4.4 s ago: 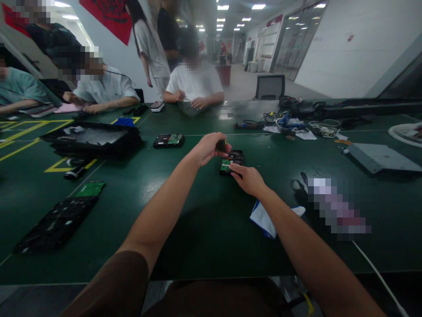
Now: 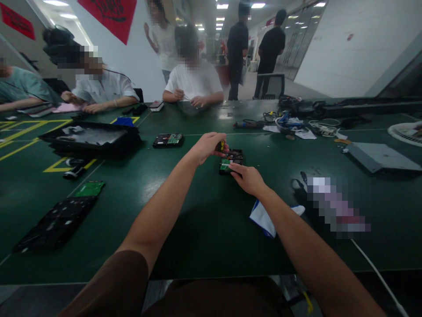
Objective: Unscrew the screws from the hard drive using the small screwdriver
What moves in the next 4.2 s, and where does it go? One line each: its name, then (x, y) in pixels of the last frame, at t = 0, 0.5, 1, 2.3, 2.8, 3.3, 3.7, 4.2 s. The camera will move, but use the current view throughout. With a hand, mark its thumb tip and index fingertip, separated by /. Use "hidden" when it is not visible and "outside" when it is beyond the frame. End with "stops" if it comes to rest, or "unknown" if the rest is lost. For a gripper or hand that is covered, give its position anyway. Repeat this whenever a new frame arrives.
small black and yellow screwdriver: (222, 146) (224, 147) (223, 148) (226, 155) (221, 152) (221, 151) (224, 148) (223, 149)
left hand: (228, 134)/(227, 141) (232, 134)/(231, 146) (229, 137)/(229, 145) (236, 146)/(234, 155) (231, 141)/(231, 148) (231, 140)/(232, 147) stops

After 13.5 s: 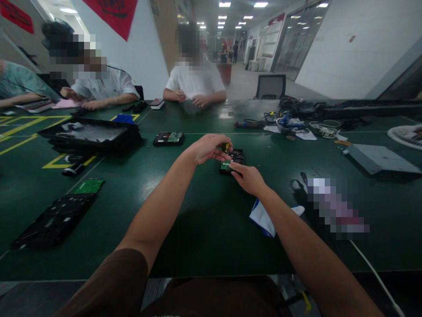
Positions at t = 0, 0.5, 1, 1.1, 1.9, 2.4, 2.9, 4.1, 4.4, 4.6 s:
left hand: (232, 141)/(233, 145) (228, 132)/(228, 139) (230, 133)/(229, 140) (230, 133)/(229, 140) (229, 131)/(228, 138) stops
right hand: (233, 172)/(227, 165) (233, 172)/(227, 165) (233, 172)/(227, 165) (232, 172)/(227, 165) (262, 162)/(261, 162) (259, 164)/(259, 165) (264, 162)/(262, 163) (242, 162)/(238, 161) (230, 165)/(227, 165) (229, 165)/(227, 165)

